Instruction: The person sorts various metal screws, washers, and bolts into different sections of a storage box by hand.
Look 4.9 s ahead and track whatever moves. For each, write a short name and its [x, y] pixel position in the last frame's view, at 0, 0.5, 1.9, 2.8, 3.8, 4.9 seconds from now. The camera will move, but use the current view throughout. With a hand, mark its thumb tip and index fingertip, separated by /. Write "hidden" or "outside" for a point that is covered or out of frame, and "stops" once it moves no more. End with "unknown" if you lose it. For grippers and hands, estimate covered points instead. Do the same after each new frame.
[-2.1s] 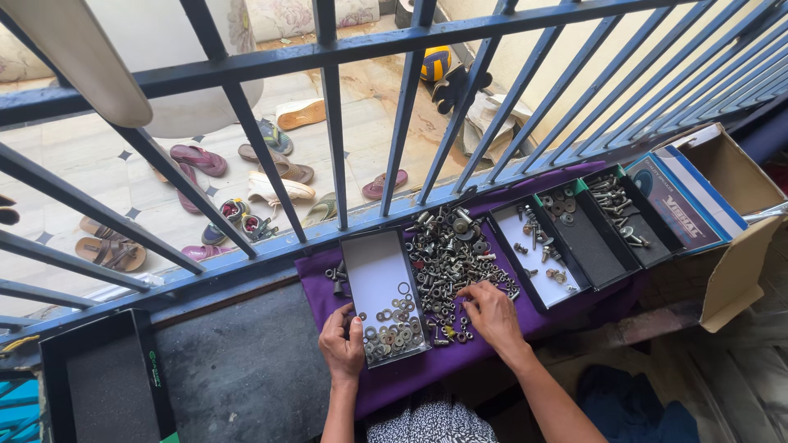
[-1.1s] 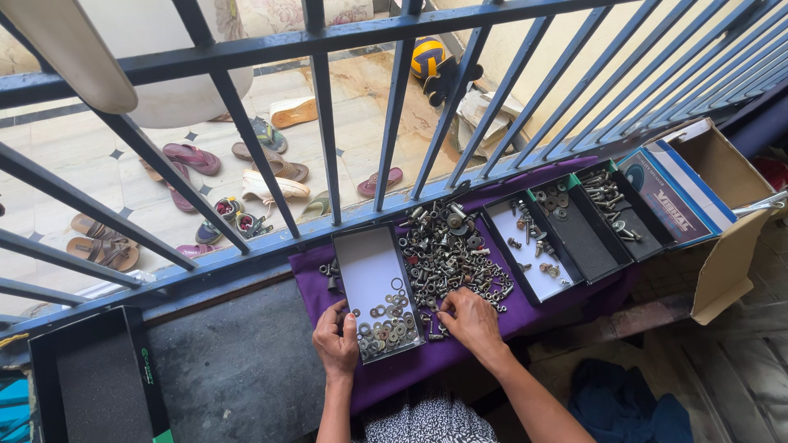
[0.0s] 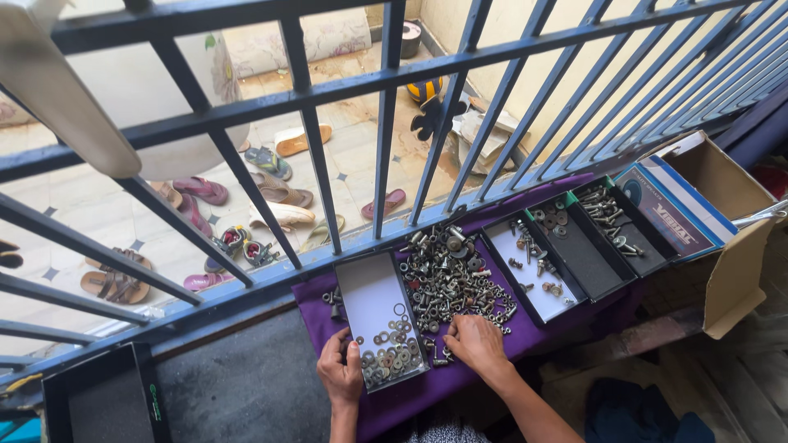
right hand: [445, 337]/[453, 336] [436, 328]/[438, 324] [434, 331]/[435, 324] [449, 325]/[447, 319] [425, 332]/[418, 325] [451, 323]/[436, 316]

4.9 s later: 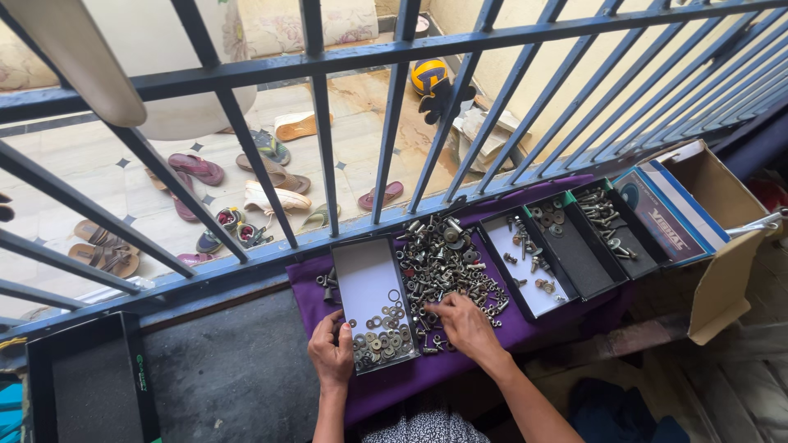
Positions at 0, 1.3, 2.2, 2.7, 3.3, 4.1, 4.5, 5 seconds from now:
right hand: [443, 315]/[429, 308] [432, 310]/[434, 305] [424, 310]/[433, 306] [429, 308]/[433, 306] [422, 315]/[426, 309] [431, 310]/[423, 297] [457, 308]/[454, 293] [453, 311]/[449, 308]

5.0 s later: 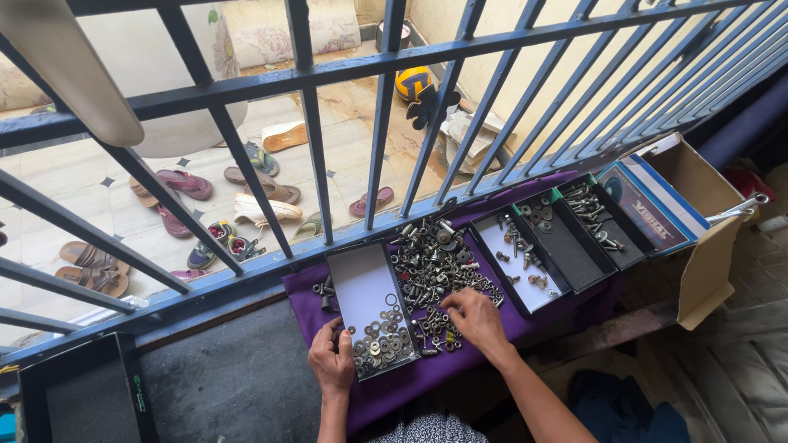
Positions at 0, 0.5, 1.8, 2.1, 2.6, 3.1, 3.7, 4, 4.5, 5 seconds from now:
right hand: [450, 309]/[445, 306] [442, 305]/[446, 304] [417, 321]/[422, 320] [437, 307]/[437, 302] [431, 316]/[437, 311] [426, 311]/[430, 305] [443, 330]/[443, 324] [459, 305]/[456, 296] [466, 302]/[455, 301] [437, 294]/[437, 284]

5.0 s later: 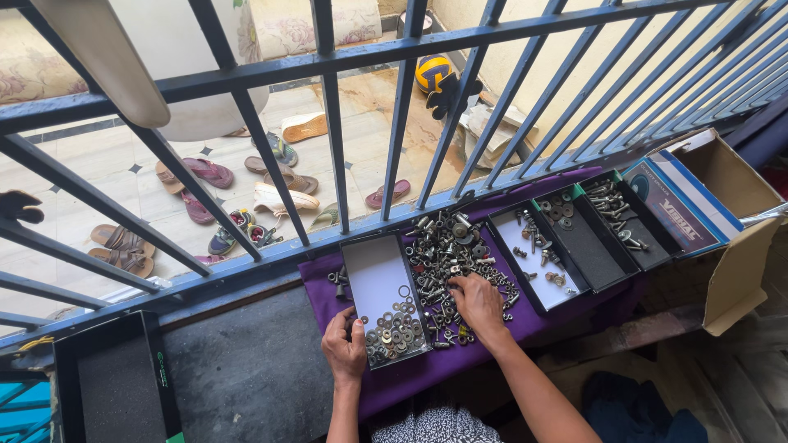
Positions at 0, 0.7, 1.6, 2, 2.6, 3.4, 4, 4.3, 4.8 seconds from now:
right hand: [451, 291]/[452, 281] [451, 299]/[457, 298] [446, 300]/[454, 296] [461, 291]/[465, 295] [456, 294]/[460, 294] [439, 305]/[435, 281] [455, 302]/[429, 290] [468, 292]/[462, 297] [465, 285]/[458, 286]

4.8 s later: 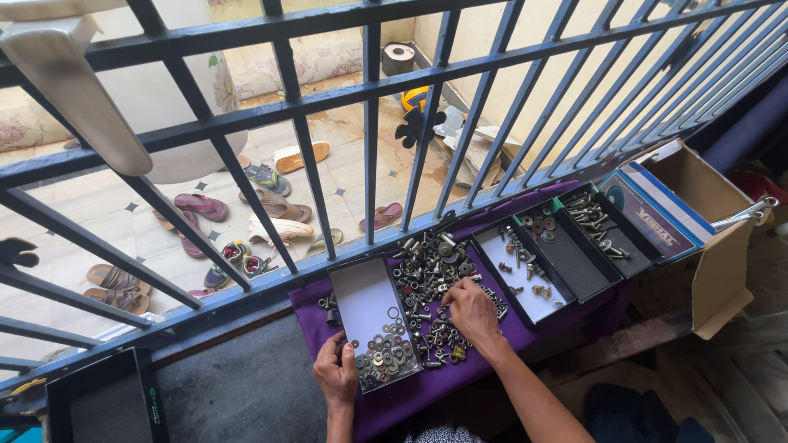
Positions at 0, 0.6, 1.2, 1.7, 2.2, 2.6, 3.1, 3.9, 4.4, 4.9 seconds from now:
right hand: [453, 299]/[446, 301] [438, 297]/[430, 296] [443, 311]/[438, 308] [438, 317]/[439, 312] [455, 303]/[454, 306] [449, 318]/[449, 316] [430, 330]/[427, 321] [449, 305]/[446, 296] [437, 331]/[442, 323] [431, 310]/[424, 301]

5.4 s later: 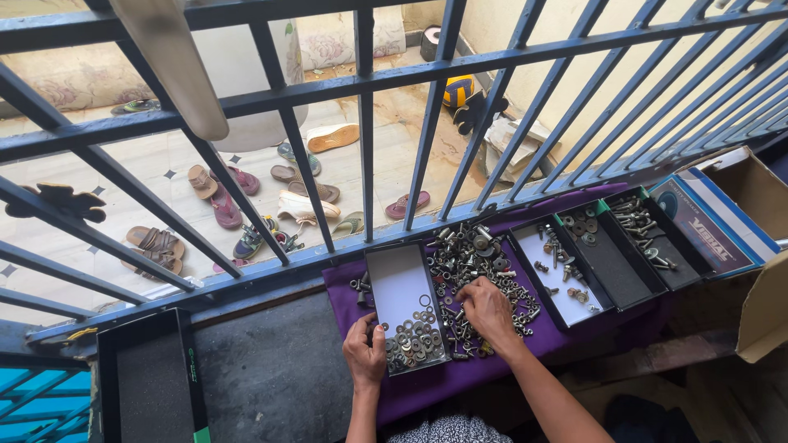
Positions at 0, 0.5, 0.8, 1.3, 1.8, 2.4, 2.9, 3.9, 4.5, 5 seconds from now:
white-lined box tray of washers: [408, 308] [408, 308] [408, 308] [408, 307] [408, 307] [409, 308] [407, 308] [406, 308] [408, 308] [389, 315]
left hand: [379, 325]/[375, 316] [380, 325]/[376, 316] [379, 325]/[377, 316] [379, 324]/[376, 315] [380, 324]/[377, 315] [379, 324]/[376, 316] [379, 325]/[376, 316] [380, 325]/[377, 316] [384, 322]/[378, 315] [363, 328]/[359, 320]
right hand: [468, 298]/[460, 298] [458, 302]/[463, 301] [452, 290]/[451, 285] [456, 312]/[456, 300] [467, 295]/[469, 293] [478, 287]/[470, 283] [478, 299]/[465, 290] [459, 307]/[464, 300] [442, 311]/[439, 305] [475, 296]/[473, 292]

